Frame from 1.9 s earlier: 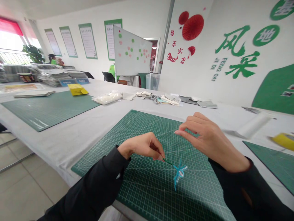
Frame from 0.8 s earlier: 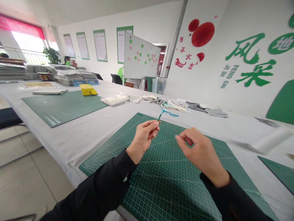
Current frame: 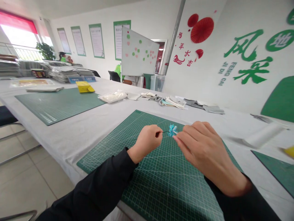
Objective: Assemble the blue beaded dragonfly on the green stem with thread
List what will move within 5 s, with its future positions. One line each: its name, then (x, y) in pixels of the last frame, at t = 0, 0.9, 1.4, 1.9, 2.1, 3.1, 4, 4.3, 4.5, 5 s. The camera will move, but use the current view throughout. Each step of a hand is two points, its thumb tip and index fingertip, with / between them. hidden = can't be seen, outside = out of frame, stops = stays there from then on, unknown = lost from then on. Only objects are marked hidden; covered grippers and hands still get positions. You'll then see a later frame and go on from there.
blue beaded dragonfly on green stem: (171, 130) (184, 135) (175, 122) (174, 118) (175, 119) (176, 120) (176, 119) (176, 119) (181, 130) (189, 150)
thin green thread: (171, 136) (177, 136) (179, 136) (179, 138) (181, 139) (182, 141) (181, 141) (176, 143) (178, 141) (181, 138)
left hand: (161, 133)/(162, 138) (169, 140)/(169, 140) (167, 130)/(167, 131) (166, 128)/(166, 130) (167, 129)/(167, 130) (167, 130)/(168, 133) (168, 130)/(168, 131) (168, 130)/(169, 132) (170, 136)/(170, 137) (173, 150)/(173, 150)
right hand: (176, 137)/(180, 144) (182, 131)/(185, 137) (184, 140)/(187, 147) (185, 143)/(187, 152) (187, 144)/(190, 153) (188, 146)/(191, 154) (187, 147)/(190, 154) (183, 147)/(186, 153) (187, 142)/(187, 147) (185, 134)/(192, 136)

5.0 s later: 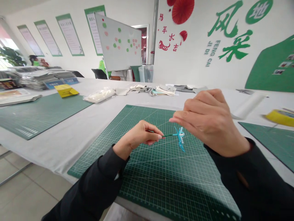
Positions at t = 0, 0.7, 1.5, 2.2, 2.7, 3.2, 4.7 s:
blue beaded dragonfly on green stem: (179, 135) (186, 154) (156, 101) (154, 100) (168, 124) (176, 143) (163, 105)
thin green thread: (168, 125) (165, 131) (161, 117) (156, 120) (159, 125) (162, 130) (164, 116)
left hand: (164, 138)/(164, 138) (165, 151)/(168, 152) (149, 114)/(150, 114) (148, 114)/(149, 113) (158, 129)/(161, 130) (160, 142)/(164, 143) (154, 117)/(155, 119)
right hand: (171, 120)/(179, 120) (165, 122)/(169, 125) (164, 117)/(171, 123) (163, 121)/(168, 125) (166, 124)/(170, 127) (167, 124)/(171, 125) (167, 117)/(178, 122)

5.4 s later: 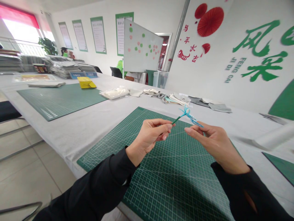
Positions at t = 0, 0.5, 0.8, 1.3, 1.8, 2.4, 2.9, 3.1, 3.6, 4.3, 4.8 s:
blue beaded dragonfly on green stem: (186, 114) (183, 112) (178, 109) (179, 112) (184, 146) (194, 167) (201, 170) (202, 147) (188, 119) (193, 128) (194, 134)
thin green thread: (182, 128) (181, 128) (179, 129) (176, 132) (177, 139) (178, 148) (179, 146) (180, 142) (181, 131) (183, 138) (195, 139)
left hand: (174, 125)/(174, 126) (172, 124)/(173, 125) (169, 122)/(170, 123) (170, 124)/(171, 124) (172, 143)/(175, 145) (173, 159)/(178, 162) (177, 160)/(181, 163) (179, 148)/(181, 148) (175, 129)/(175, 127) (179, 136)/(177, 135) (180, 139)/(178, 139)
right hand: (186, 129)/(191, 136) (185, 130)/(191, 137) (184, 132)/(190, 138) (183, 136)/(187, 140) (181, 140)/(186, 144) (181, 143)/(187, 143) (180, 141)/(185, 145) (181, 141)/(186, 146) (181, 132)/(185, 140) (182, 139)/(184, 147) (205, 140)/(198, 143)

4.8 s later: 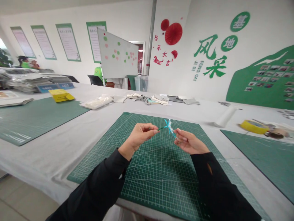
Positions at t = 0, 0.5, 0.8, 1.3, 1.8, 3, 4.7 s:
blue beaded dragonfly on green stem: (168, 126) (166, 126) (165, 124) (166, 129) (167, 133) (163, 126) (158, 121)
thin green thread: (172, 130) (182, 129) (178, 127) (171, 135) hidden hidden hidden
left hand: (159, 132)/(158, 133) (158, 131)/(158, 132) (156, 128)/(156, 129) (156, 130)/(157, 133) (156, 133)/(157, 137) (153, 130)/(153, 130) (151, 126)/(149, 126)
right hand: (178, 129)/(175, 132) (191, 129)/(188, 130) (185, 129)/(184, 129) (173, 137)/(172, 139) (210, 123)/(209, 125) (214, 134)/(219, 134) (229, 126)/(231, 123)

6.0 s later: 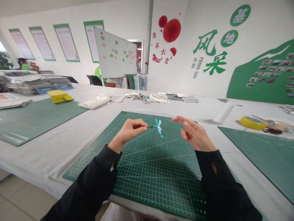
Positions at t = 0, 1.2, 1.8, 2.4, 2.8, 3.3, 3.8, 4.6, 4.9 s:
blue beaded dragonfly on green stem: (158, 126) (158, 128) (155, 126) (159, 129) (156, 123) (155, 122) (156, 132) (163, 129) (155, 116)
thin green thread: hidden (177, 126) hidden hidden hidden hidden hidden (161, 134) (158, 133)
left hand: (148, 129)/(148, 130) (146, 129)/(148, 132) (145, 128)/(147, 130) (149, 131)/(150, 133) (147, 128)/(147, 128) (146, 126)/(146, 127) (145, 132)/(148, 135) (151, 132)/(152, 133) (147, 123)/(146, 124)
right hand: (183, 123)/(177, 118) (186, 125)/(181, 125) (201, 121)/(194, 119) (183, 123)/(184, 109) (180, 127)/(175, 115) (171, 132)/(167, 118) (169, 133)/(165, 128) (163, 134)/(162, 135) (160, 136)/(161, 136)

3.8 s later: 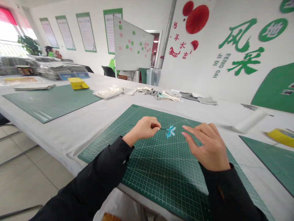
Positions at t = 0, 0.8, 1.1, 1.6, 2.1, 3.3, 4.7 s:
blue beaded dragonfly on green stem: (170, 131) (181, 129) (174, 113) (168, 111) (174, 117) (182, 119) (178, 125)
thin green thread: hidden (174, 133) (171, 131) hidden hidden (172, 128) (180, 121)
left hand: (158, 128)/(160, 132) (167, 130)/(167, 131) (163, 120)/(162, 120) (160, 118)/(159, 119) (165, 123)/(163, 124) (171, 127)/(170, 125) (166, 129)/(166, 131)
right hand: (186, 133)/(182, 128) (177, 133)/(175, 135) (174, 135)/(173, 135) (181, 133)/(179, 133) (209, 127)/(215, 123) (175, 130)/(173, 131) (189, 125)/(184, 122)

